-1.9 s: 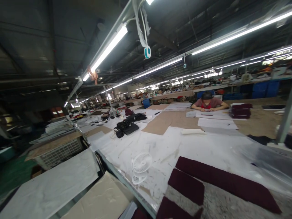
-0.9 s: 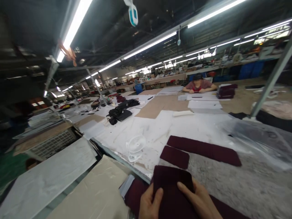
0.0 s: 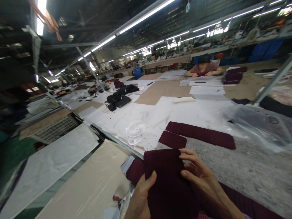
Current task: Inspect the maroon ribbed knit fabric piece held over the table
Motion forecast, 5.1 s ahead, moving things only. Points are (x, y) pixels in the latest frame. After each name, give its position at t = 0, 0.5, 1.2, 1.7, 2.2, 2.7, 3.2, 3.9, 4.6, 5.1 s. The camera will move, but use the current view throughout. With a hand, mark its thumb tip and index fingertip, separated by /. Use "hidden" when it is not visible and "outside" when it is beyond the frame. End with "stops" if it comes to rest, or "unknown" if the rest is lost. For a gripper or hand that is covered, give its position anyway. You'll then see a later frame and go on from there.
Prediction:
stack of maroon knit fabric pieces: (167, 182) (166, 182) (166, 181) (166, 181) (166, 181) (164, 178) (163, 176) (163, 175) (157, 173) (153, 174)
left hand: (155, 170)/(159, 163) (155, 172)/(160, 164) (155, 169)/(158, 160) (157, 170)/(159, 160) (157, 170)/(156, 157) (158, 171)/(157, 158) (154, 166)/(154, 156) (156, 167)/(155, 156) (150, 164)/(148, 156) (143, 161)/(142, 155)
right hand: (181, 170)/(179, 159) (182, 172)/(178, 161) (180, 168)/(181, 175) (178, 171)/(177, 177) (177, 172)/(171, 162) (175, 168)/(171, 165) (174, 164)/(180, 175) (174, 166)/(181, 176) (173, 171)/(177, 180) (173, 179)/(175, 181)

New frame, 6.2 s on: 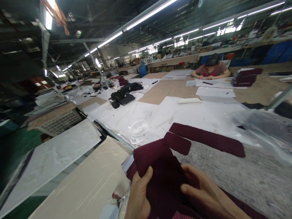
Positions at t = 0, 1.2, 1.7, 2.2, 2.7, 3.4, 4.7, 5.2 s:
stack of maroon knit fabric pieces: (162, 178) (172, 185) (171, 183) (172, 181) (172, 184) (172, 186) (167, 181) (172, 185)
left hand: (154, 166)/(151, 157) (166, 176)/(161, 158) (167, 175)/(161, 157) (168, 175)/(163, 158) (168, 177)/(166, 162) (171, 179)/(171, 166) (163, 172)/(160, 158) (170, 176)/(170, 164)
right hand: (178, 187)/(174, 179) (183, 171)/(186, 178) (182, 170)/(184, 177) (182, 169)/(187, 179) (185, 168)/(183, 160) (177, 169)/(174, 160) (180, 168)/(185, 178) (179, 169)/(177, 161)

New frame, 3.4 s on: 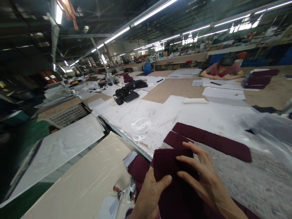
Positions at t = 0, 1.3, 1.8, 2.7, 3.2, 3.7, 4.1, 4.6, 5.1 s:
stack of maroon knit fabric pieces: (175, 184) (171, 179) (176, 183) (175, 184) (168, 178) (166, 174) (168, 175) stops
left hand: (175, 176)/(174, 164) (167, 169)/(164, 156) (174, 174)/(173, 162) (176, 182)/(178, 169) (164, 169)/(163, 157) (161, 165)/(158, 153) (164, 168)/(162, 156) (162, 166)/(160, 154) (165, 169)/(164, 158)
right hand: (181, 168)/(178, 159) (184, 167)/(188, 178) (183, 167)/(181, 159) (176, 173)/(174, 167) (182, 173)/(175, 165) (178, 179)/(168, 176) (177, 173)/(170, 164) (178, 173)/(171, 165) (179, 166)/(175, 155)

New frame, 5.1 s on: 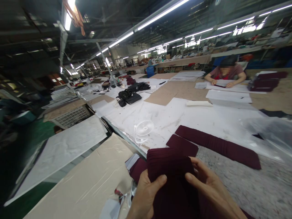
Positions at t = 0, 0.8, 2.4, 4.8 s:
stack of maroon knit fabric pieces: (173, 183) (172, 184) (169, 178) (169, 175)
left hand: (170, 175)/(168, 163) (170, 176)/(170, 165) (164, 174)/(160, 157) (161, 172)/(163, 166)
right hand: (184, 172)/(180, 160) (180, 172)/(178, 160) (182, 183)/(172, 171) unknown

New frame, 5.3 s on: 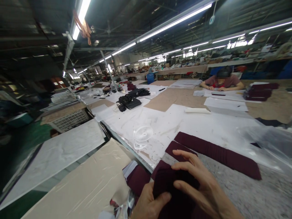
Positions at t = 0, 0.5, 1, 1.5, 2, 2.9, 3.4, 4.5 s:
stack of maroon knit fabric pieces: (176, 195) (168, 196) (161, 181) (166, 185) (166, 186) (167, 191) stops
left hand: (173, 194)/(177, 187) (166, 186)/(168, 180) (157, 173)/(156, 164) (161, 177)/(160, 165) (161, 180)/(159, 165) (161, 180)/(160, 169) (162, 181)/(162, 169) (163, 183)/(162, 169)
right hand: (175, 179)/(171, 171) (182, 173)/(183, 181) (178, 185)/(170, 187) (180, 182)/(182, 192) (181, 183)/(182, 194) (182, 177)/(181, 161) (179, 168)/(180, 170) (176, 175)/(173, 163)

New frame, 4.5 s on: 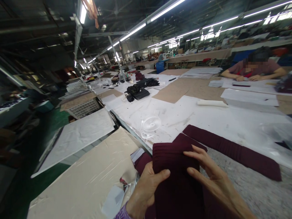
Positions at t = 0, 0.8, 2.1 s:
stack of maroon knit fabric pieces: (177, 179) (173, 176) (168, 176)
left hand: (173, 172)/(173, 159) (170, 169)/(168, 157) (164, 165)/(163, 155)
right hand: (187, 166)/(184, 155) (181, 167)/(177, 162) (178, 171)/(172, 164)

